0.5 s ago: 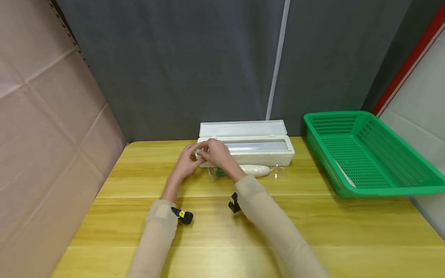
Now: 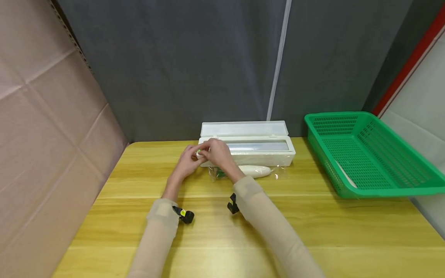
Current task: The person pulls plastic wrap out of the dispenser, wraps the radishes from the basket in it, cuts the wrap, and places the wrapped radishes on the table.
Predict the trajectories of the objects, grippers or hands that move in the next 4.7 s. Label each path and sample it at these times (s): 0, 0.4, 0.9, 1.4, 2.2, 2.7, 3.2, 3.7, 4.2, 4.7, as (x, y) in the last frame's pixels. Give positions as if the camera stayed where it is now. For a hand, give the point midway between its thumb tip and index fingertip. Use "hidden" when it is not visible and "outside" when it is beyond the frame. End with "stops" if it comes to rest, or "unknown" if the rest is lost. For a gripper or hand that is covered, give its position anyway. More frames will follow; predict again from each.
small green slide cutter: (200, 152) (202, 152) (204, 151) (206, 151) (218, 151) (222, 151) (236, 151) (242, 151) (246, 150) (260, 150)
right hand: (198, 152) (200, 151) (202, 152) (205, 151) (217, 151) (221, 151) (235, 151) (242, 151) (246, 151) (260, 150)

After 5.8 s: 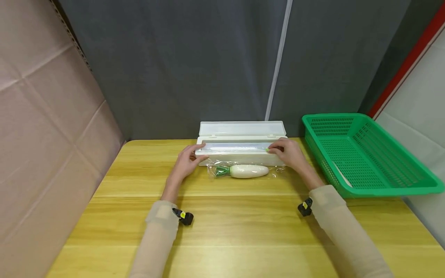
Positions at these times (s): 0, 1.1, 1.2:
small green slide cutter: (268, 150) (284, 150) (284, 149)
right hand: (270, 150) (285, 149) (285, 149)

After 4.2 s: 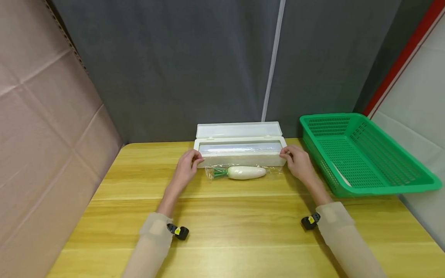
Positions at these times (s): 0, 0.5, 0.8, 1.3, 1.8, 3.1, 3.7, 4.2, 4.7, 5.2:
white radish with green top in clear plastic wrap: (240, 172) (240, 172) (240, 172) (240, 172) (239, 172) (239, 171) (242, 175) (242, 177) (243, 171) (242, 163)
left hand: (201, 160) (203, 164) (203, 168) (204, 173) (204, 176) (214, 170) (217, 176) (216, 175) (214, 169) (211, 164)
right hand: (283, 155) (280, 159) (280, 164) (279, 170) (276, 174) (267, 167) (265, 176) (269, 176) (272, 169) (274, 159)

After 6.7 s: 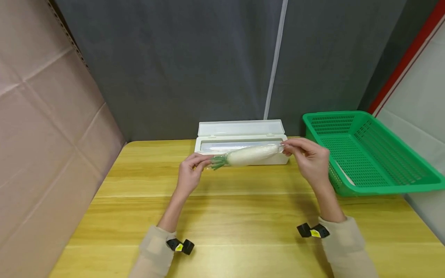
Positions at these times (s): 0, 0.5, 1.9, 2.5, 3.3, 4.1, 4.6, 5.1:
white radish with green top in clear plastic wrap: (245, 156) (241, 156) (241, 156) (239, 160) (225, 155) (217, 153) (205, 149) (195, 146)
left hand: (212, 160) (206, 160) (204, 155) (199, 151) (218, 156) (212, 153) (199, 146) (192, 142)
right hand: (286, 145) (282, 145) (269, 150) (256, 168) (243, 167) (237, 168) (240, 167) (246, 160)

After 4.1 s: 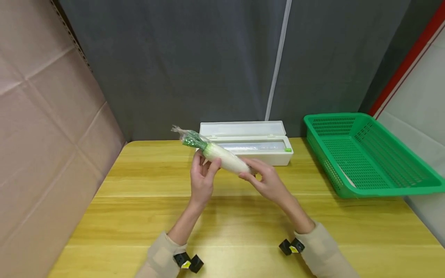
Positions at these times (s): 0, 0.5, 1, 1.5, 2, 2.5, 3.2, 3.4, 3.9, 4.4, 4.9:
white radish with green top in clear plastic wrap: (218, 154) (206, 150) (197, 146) (188, 149) (180, 150) (171, 155) (159, 162) (155, 163) (149, 164) (147, 167) (146, 167)
left hand: (214, 153) (201, 146) (193, 142) (185, 142) (177, 143) (171, 148) (161, 157) (154, 157) (148, 159) (146, 161) (144, 160)
right hand: (238, 168) (241, 168) (248, 161) (261, 152) (272, 148) (279, 146) (282, 146) (282, 146) (282, 148) stops

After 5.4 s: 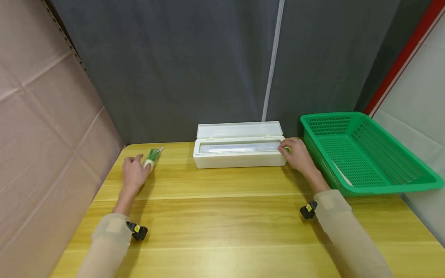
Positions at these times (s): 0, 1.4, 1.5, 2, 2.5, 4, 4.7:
white hinged inner frame of the wrap dispenser: (240, 147) (240, 147) (240, 147) (240, 145) (240, 143) (241, 138) (240, 134)
left hand: (143, 160) (199, 152) (201, 151) (205, 153) (204, 150) (200, 138) (199, 134)
right hand: (281, 148) (282, 147) (282, 147) (283, 145) (283, 144) (283, 135) (284, 134)

